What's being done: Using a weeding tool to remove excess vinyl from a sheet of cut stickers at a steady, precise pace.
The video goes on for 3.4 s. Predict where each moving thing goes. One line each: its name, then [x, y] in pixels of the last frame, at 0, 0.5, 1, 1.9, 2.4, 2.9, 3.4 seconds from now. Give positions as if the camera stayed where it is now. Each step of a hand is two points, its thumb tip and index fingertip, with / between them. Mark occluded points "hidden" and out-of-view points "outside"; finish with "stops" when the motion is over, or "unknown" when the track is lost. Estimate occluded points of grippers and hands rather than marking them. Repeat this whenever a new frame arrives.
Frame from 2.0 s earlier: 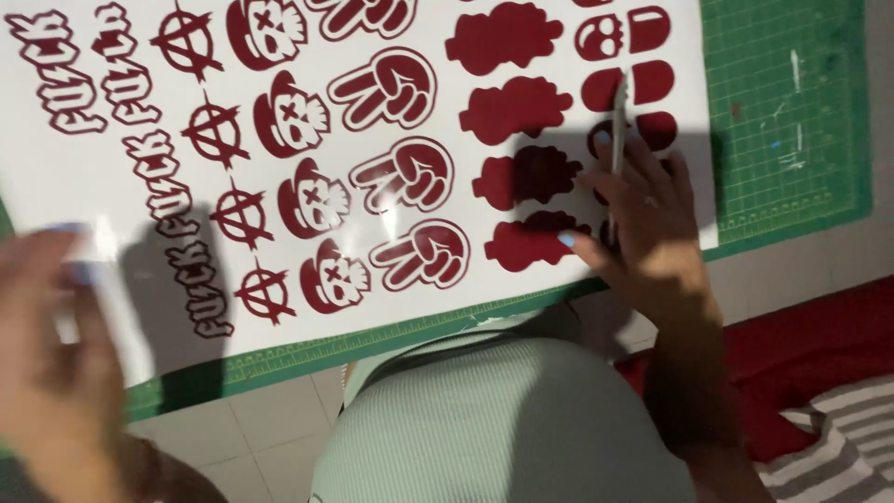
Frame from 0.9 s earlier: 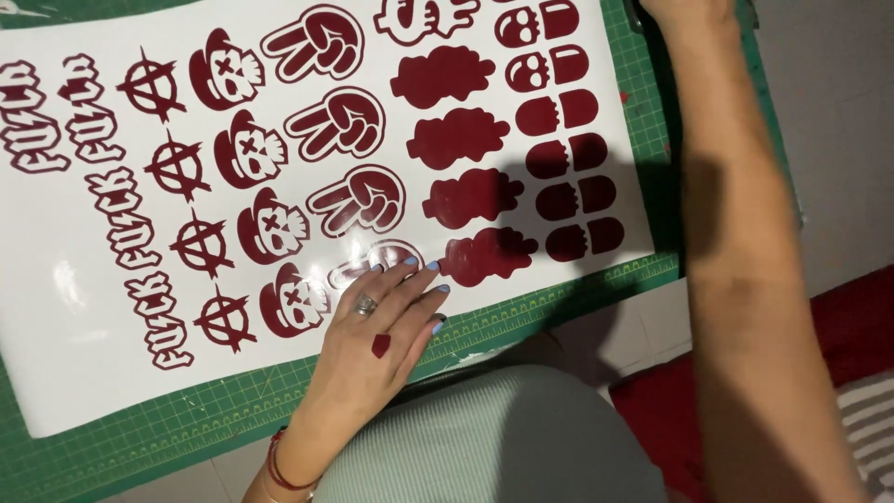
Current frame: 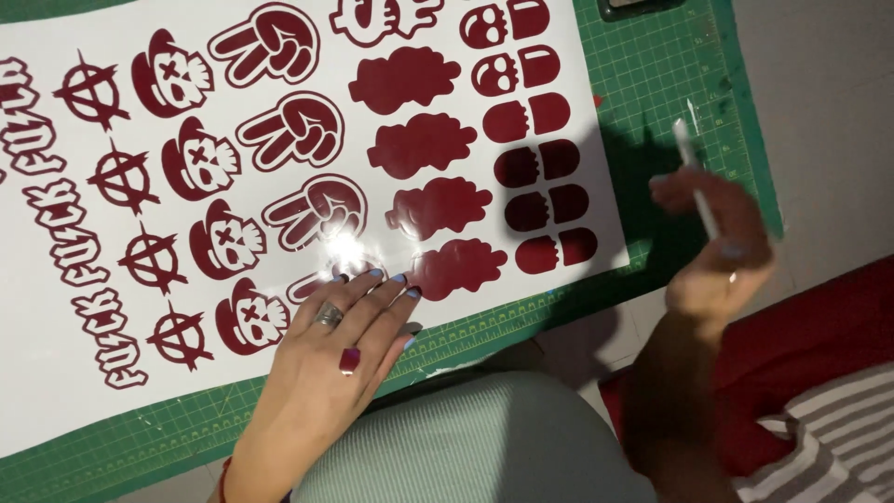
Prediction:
silver craft knife: [701, 198] [637, 295] [591, 325] [563, 313] [599, 326] [616, 329] [699, 267]
left hand: [411, 329]/[413, 294] [413, 311]/[416, 276] [437, 313]/[447, 277] [444, 301]/[445, 277] [464, 305]/[462, 269] [452, 303]/[462, 270] [460, 297]/[459, 276]
right hand: [694, 283]/[674, 185] [636, 305]/[629, 294] [590, 329]/[577, 330] [555, 336]/[546, 321] [583, 340]/[580, 332] [600, 349]/[590, 332] [694, 274]/[687, 272]

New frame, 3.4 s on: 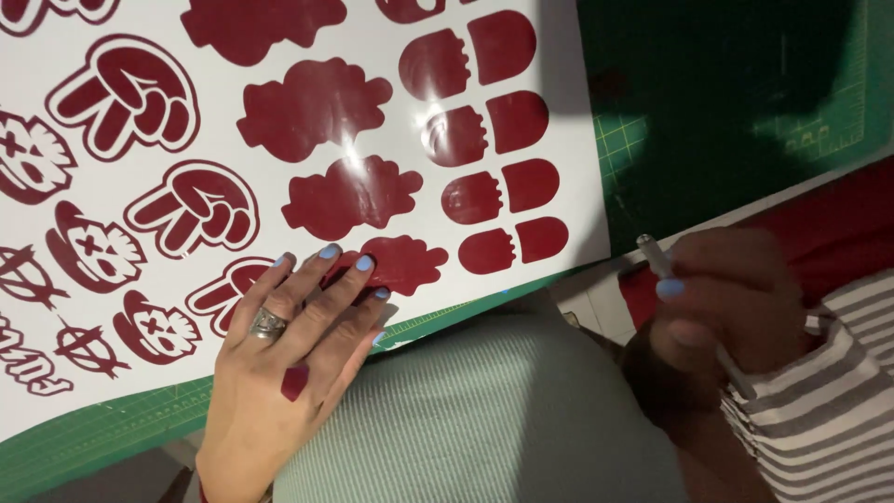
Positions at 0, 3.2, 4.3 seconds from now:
white sheet of red vinyl stickers: [230, 168] [187, 190] [199, 216]
silver craft knife: [684, 300] [535, 276] [513, 297]
right hand: [673, 317]/[669, 299] [496, 265]/[490, 272] [480, 301]/[470, 292]

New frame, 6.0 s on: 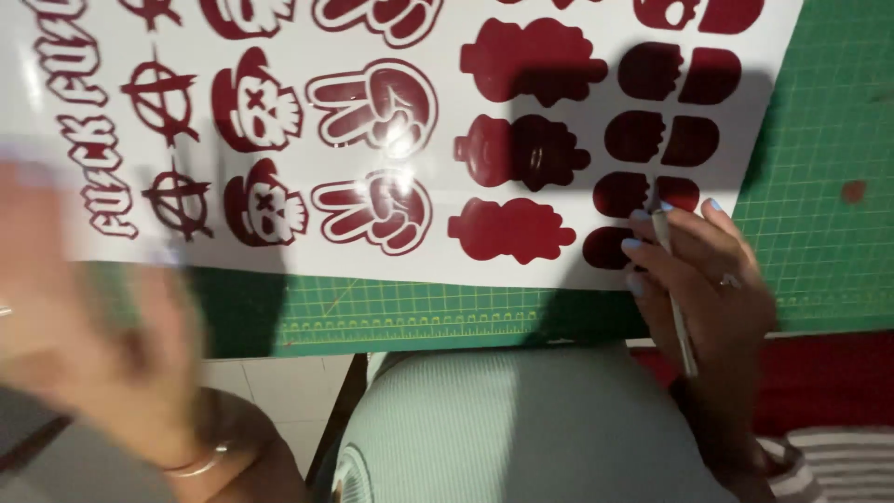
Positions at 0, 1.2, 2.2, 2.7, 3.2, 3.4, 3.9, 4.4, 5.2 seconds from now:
silver craft knife: [673, 286] [629, 304] [622, 307] [613, 310] [611, 307] [615, 307] [639, 311] [646, 313] [649, 310]
red dripping dollar-sign vinyl cutout: [511, 231] [511, 231] [511, 231] [511, 231] [511, 231] [520, 224] [528, 225] [531, 227] [530, 216]
left hand: [121, 241]/[39, 182] [482, 258]/[482, 210] [501, 240]/[511, 223] [504, 242]/[514, 225] [505, 234]/[512, 229] [505, 224]/[519, 225] [511, 207]/[521, 218] [526, 204]/[515, 206] [527, 180]/[522, 188]
right hand: [634, 267]/[636, 249] [591, 332]/[597, 299] [581, 321]/[589, 300] [567, 316]/[576, 300] [566, 309]/[575, 295] [572, 313]/[575, 295] [605, 309]/[599, 303] [620, 307]/[600, 303] [621, 298]/[601, 298]

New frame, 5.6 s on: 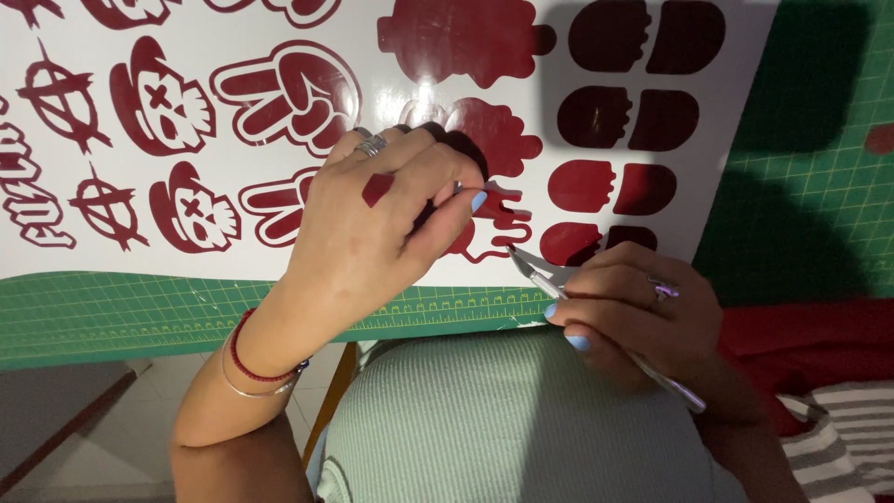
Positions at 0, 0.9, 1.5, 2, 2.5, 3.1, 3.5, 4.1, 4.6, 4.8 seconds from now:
silver craft knife: [603, 331] [592, 317] [557, 300] [540, 297] [551, 294] [550, 299] [544, 299] [541, 299] [560, 303] [556, 298]
red dripping dollar-sign vinyl cutout: [486, 210] [474, 213] [456, 221] [446, 235] [436, 243] [427, 251] [433, 256] [437, 237] [451, 242] [444, 250]
left hand: [466, 184]/[469, 185] [449, 185]/[456, 186] [420, 215]/[430, 204] [398, 225]/[451, 185] [379, 242]/[424, 214] [377, 269]/[414, 254] [401, 287]/[426, 269] [382, 230]/[427, 195] [427, 240]/[437, 231] [419, 255]/[437, 244]
right hand: [569, 322]/[557, 311] [565, 317]/[548, 301] [538, 325]/[520, 282] [530, 328]/[505, 281] [534, 317]/[517, 278] [531, 318]/[513, 282] [528, 321]/[508, 279] [525, 321]/[505, 287] [547, 306]/[520, 283] [545, 302]/[517, 281]

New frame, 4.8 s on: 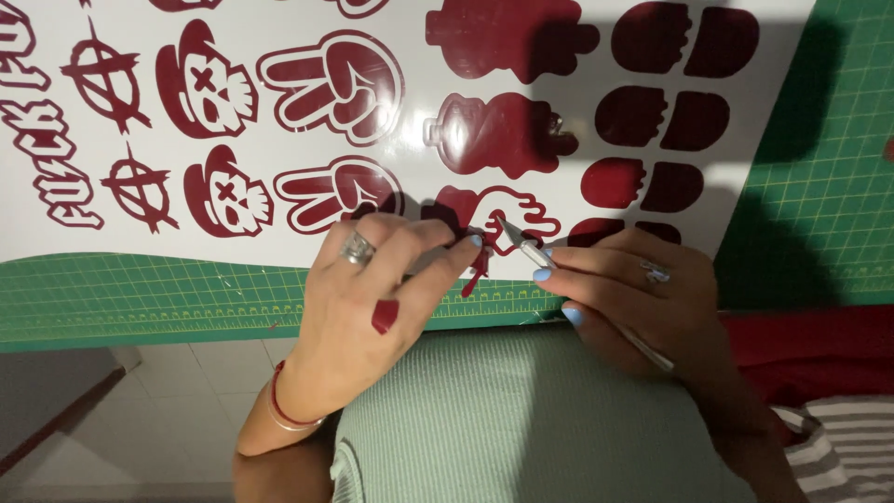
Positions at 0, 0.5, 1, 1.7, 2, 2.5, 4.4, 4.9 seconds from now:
silver craft knife: [584, 295] [580, 292] [579, 292] [579, 297] [580, 298] [582, 299] [534, 296] [611, 267]
red dripping dollar-sign vinyl cutout: [469, 247] [449, 254] [427, 234] [426, 213] [426, 209] [421, 211] [371, 317] [352, 295]
left hand: [449, 250]/[469, 240] [420, 262]/[451, 257] [392, 255]/[414, 223] [381, 233]/[416, 193] [386, 230]/[414, 187] [391, 236]/[409, 192] [464, 264]/[471, 210] [484, 250]/[459, 173]
right hand: [575, 298]/[544, 278] [573, 291]/[542, 276] [573, 286]/[545, 276] [567, 290]/[541, 281] [567, 286]/[540, 279] [572, 291]/[541, 283] [471, 331]/[483, 272] [617, 321]/[580, 261]

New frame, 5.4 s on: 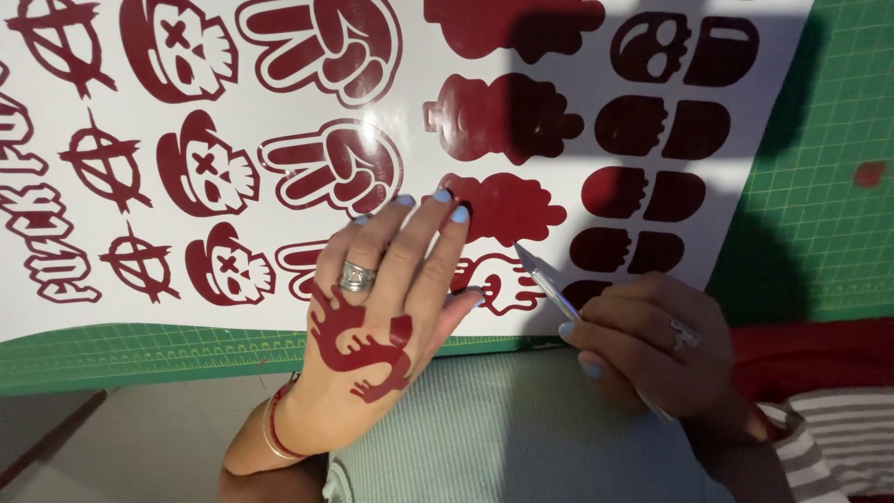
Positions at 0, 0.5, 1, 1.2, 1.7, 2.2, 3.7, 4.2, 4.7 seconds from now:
silver craft knife: [592, 333] [589, 328] [587, 326] [588, 330] [566, 327] [554, 322] stops
red dripping dollar-sign vinyl cutout: [358, 347] [326, 338] [324, 328] [322, 325] [299, 326] [305, 323] [351, 210] [357, 148] [398, 178]
red dripping dollar-sign vinyl cutout: [500, 208] [500, 208] [500, 208] [500, 208] [500, 208] [500, 208] [505, 220] [508, 217] [520, 230]
left hand: [483, 282]/[459, 215] [467, 272]/[408, 189] [461, 274]/[424, 194] [462, 276]/[424, 193] [432, 288]/[424, 208] [429, 288]/[420, 202] [420, 145]/[401, 137] [462, 181]/[465, 185] [519, 210]/[514, 203]
right hand: [586, 348]/[570, 324] [585, 342]/[570, 324] [581, 347]/[571, 326] [578, 358]/[569, 330] [562, 368]/[548, 330] [556, 350]/[538, 321] [568, 336]/[544, 317] [572, 341]/[540, 320] [569, 334]/[536, 318]

